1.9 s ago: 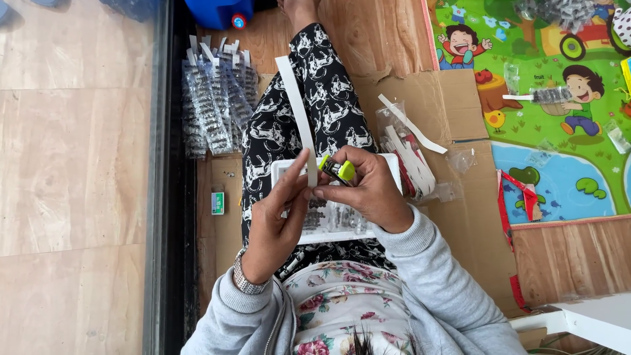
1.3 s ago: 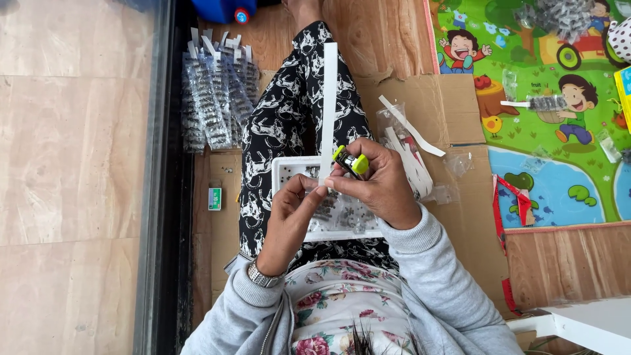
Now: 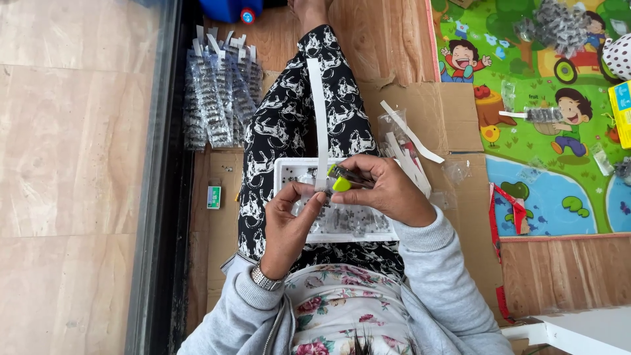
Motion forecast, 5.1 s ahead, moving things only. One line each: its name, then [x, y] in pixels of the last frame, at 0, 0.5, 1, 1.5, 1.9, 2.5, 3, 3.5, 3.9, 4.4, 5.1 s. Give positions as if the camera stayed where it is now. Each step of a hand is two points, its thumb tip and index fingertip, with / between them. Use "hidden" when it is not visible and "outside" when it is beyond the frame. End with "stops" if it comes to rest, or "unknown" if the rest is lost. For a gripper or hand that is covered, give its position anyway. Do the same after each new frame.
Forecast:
lime green and metal stapler: [346, 178] [346, 167] [343, 162] [344, 189] [337, 196] [338, 194] [311, 186] [298, 199] [298, 197] [362, 163] [364, 171]
long white cardboard strip: [320, 124] [331, 125] [319, 126] [313, 122] [325, 110] [329, 105] [284, 104] [182, 97] [192, 101] [241, 107] [309, 146]
small clear packet of dark bits: [317, 197] [322, 198] [320, 198] [317, 199] [312, 203] [307, 203] [289, 193] [245, 189] [252, 190] [282, 193] hidden
left hand: [323, 196]/[322, 197] [326, 200]/[325, 202] [325, 198]/[323, 200] [327, 199]/[323, 201] [325, 204]/[322, 201] [323, 207]/[315, 179] [303, 194]/[293, 179] [235, 167]/[232, 172] [243, 157]/[199, 128] [293, 179]/[300, 176] [330, 199]/[334, 202]
right hand: [337, 200]/[335, 176] [335, 190]/[334, 165] [336, 185]/[333, 161] [337, 208]/[332, 188] [328, 213]/[327, 197] [329, 213]/[327, 195] [298, 199]/[300, 190] [299, 210]/[294, 197] [301, 208]/[300, 203] [344, 183]/[346, 182] [346, 193]/[348, 192]

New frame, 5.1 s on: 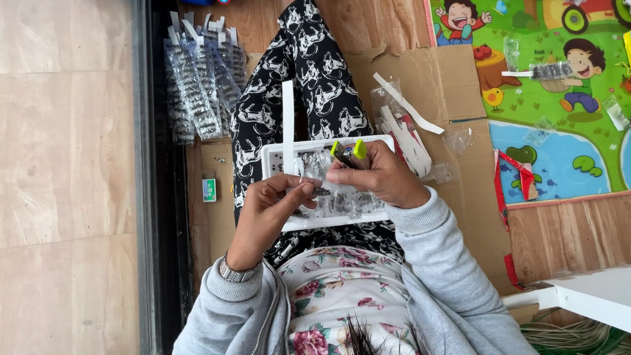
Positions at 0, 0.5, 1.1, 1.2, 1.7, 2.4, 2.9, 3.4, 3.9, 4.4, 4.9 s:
lime green and metal stapler: [349, 155] [337, 156] [347, 151] [338, 159] [344, 150] [336, 158] [349, 152] [327, 160] [349, 155] [361, 148] [346, 166]
long white cardboard strip: [288, 133] [292, 138] [275, 126] [278, 133] [258, 132] [246, 123] [237, 139] [211, 143] [269, 114] [266, 119] [262, 116]
small clear packet of dark bits: [317, 185] [315, 191] [308, 177] [307, 180] [308, 173] [302, 182] [318, 183] [297, 189] [316, 173] [310, 181] [309, 179]
left hand: [314, 188]/[320, 190] [312, 192]/[309, 198] [306, 188]/[302, 188] [304, 192]/[301, 193] [305, 181]/[298, 183] [297, 184]/[297, 184] [289, 211]/[287, 204] [269, 196]/[274, 191] [309, 164]/[311, 164] [308, 180]/[304, 183] [305, 182]/[302, 182]
right hand: [332, 179]/[334, 178] [321, 182]/[322, 170] [317, 175]/[324, 163] [311, 183]/[317, 172] [321, 165]/[321, 163] [312, 187]/[309, 172] [333, 175]/[335, 167] [313, 195]/[305, 179] [328, 180]/[324, 166] [321, 175]/[343, 165] [319, 182]/[325, 174]

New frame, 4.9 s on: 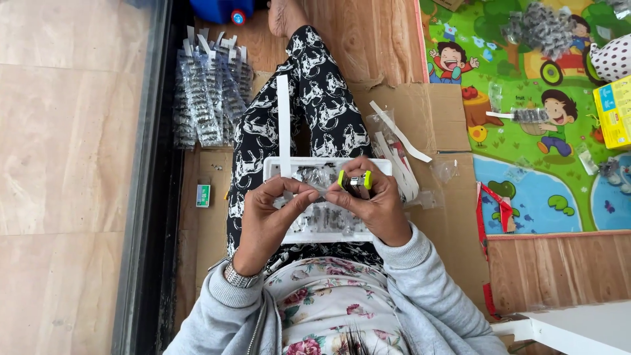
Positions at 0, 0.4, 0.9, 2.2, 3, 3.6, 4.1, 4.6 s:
lime green and metal stapler: [355, 183] [327, 181] [330, 174] [349, 168] [335, 192] [332, 195] [327, 196] [305, 193]
long white cardboard strip: [284, 130] [278, 140] [289, 132] [314, 130] [323, 123] [340, 121] [324, 119] [287, 110]
small clear packet of dark bits: [320, 193] [300, 198] [303, 197] [305, 191] [310, 194] [309, 195] [300, 199] hidden
left hand: [318, 195]/[315, 196] [278, 182]/[313, 169] [305, 195]/[271, 137] [310, 195]/[304, 193] [317, 199]/[311, 195] [319, 205]/[314, 197] [316, 206]/[309, 189] [287, 184]/[288, 182]
right hand: [329, 197]/[335, 190] [307, 207]/[322, 203] [302, 189]/[310, 189] [319, 182]/[320, 176] [328, 212]/[321, 186] [321, 217]/[327, 202] [316, 215]/[322, 205] [290, 212]/[293, 188]

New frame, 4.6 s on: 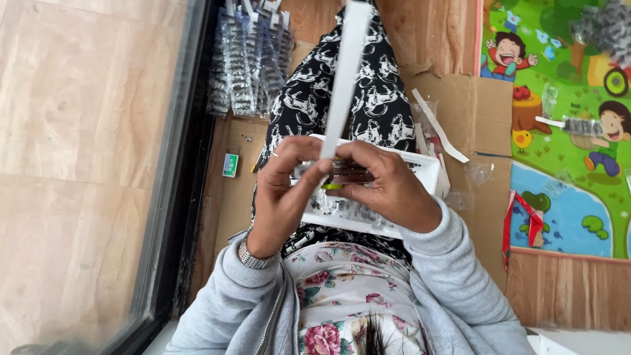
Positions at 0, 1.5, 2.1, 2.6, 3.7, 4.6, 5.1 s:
lime green and metal stapler: [345, 176] [432, 152] [441, 172] [414, 163] [432, 154] [404, 172] [397, 174]
long white cardboard strip: [344, 81] [421, 120] [390, 97] [374, 92] [397, 98] [401, 96] [395, 96]
small clear packet of dark bits: hidden [404, 182] [392, 173] [375, 171] [374, 171] [368, 174] [365, 173]
left hand: [331, 164]/[331, 161] [396, 195]/[394, 192] [385, 170]/[381, 172] [363, 161]/[386, 154] [383, 173]/[377, 172] [372, 181]/[366, 177] [371, 181]/[364, 177]
right hand: [327, 194]/[333, 168] [421, 181]/[423, 189] [401, 187]/[404, 165] [378, 174]/[386, 173] [387, 159]/[395, 160] [391, 193]/[390, 167] [380, 194]/[384, 165]

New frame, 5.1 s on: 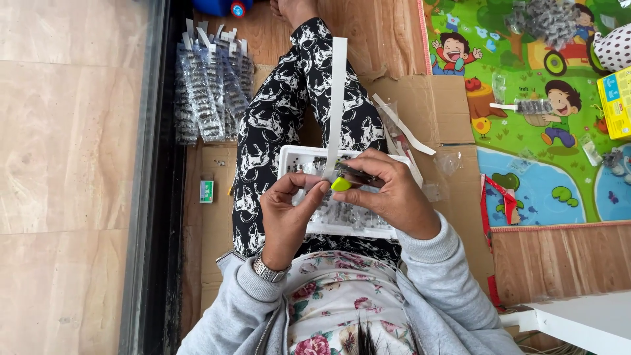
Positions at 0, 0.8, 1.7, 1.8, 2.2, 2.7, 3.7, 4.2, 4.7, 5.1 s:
lime green and metal stapler: [350, 177] [344, 192] [301, 196] [293, 196] [319, 179] [362, 173] [401, 185] [404, 158] [412, 160] [409, 167]
long white cardboard strip: [336, 106] [348, 118] [212, 96] [219, 99] [245, 93] [319, 131] [306, 113] [327, 119] [345, 127] [317, 121]
small clear packet of dark bits: [321, 180] [319, 192] [249, 178] [251, 182] [258, 186] hidden hidden hidden hidden hidden
small clear packet of dark bits: hidden hidden hidden hidden [304, 183] [331, 193] [337, 175] [342, 179] [346, 171] [345, 180]
left hand: [328, 187]/[322, 184] [343, 212]/[332, 176] [237, 165]/[241, 169] [239, 167]/[242, 170] [252, 161]/[241, 146] [326, 192]/[327, 192] [319, 172]/[314, 182] [327, 174]/[320, 186] [342, 186]/[339, 189] [310, 162]/[342, 151]
right hand: [337, 198]/[337, 170] [335, 206]/[339, 189] [305, 212]/[297, 188] [300, 210]/[298, 187] [311, 201]/[310, 194] [337, 205]/[340, 191] [354, 182]/[364, 162] [360, 171]/[368, 177] [369, 162]/[378, 171] [362, 177]/[371, 180]

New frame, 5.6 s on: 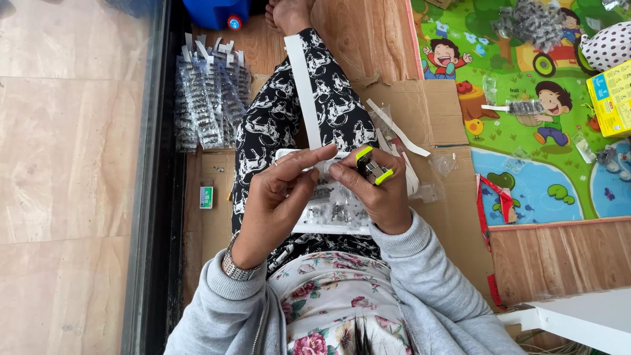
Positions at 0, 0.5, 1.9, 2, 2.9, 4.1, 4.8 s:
lime green and metal stapler: [374, 167] [372, 160] [363, 156] [358, 163] [345, 182] [336, 178] [308, 172]
long white cardboard strip: [307, 97] [324, 101] [331, 106] [335, 106] [362, 111] [333, 121] [214, 102]
small clear packet of dark bits: [325, 174] [323, 178] [318, 174] [321, 175] [321, 182] [312, 179] [251, 185]
left hand: [315, 175]/[330, 152] [320, 176]/[316, 120] [321, 175]/[317, 177] [322, 177]/[318, 179] [332, 185]/[327, 185] [324, 182]/[319, 169] [232, 161]/[233, 160]
right hand: [332, 168]/[340, 170] [328, 169]/[333, 166] [357, 175]/[343, 156] [355, 181]/[342, 165] [339, 199]/[341, 189] [325, 192]/[327, 181] [309, 184]/[305, 157]

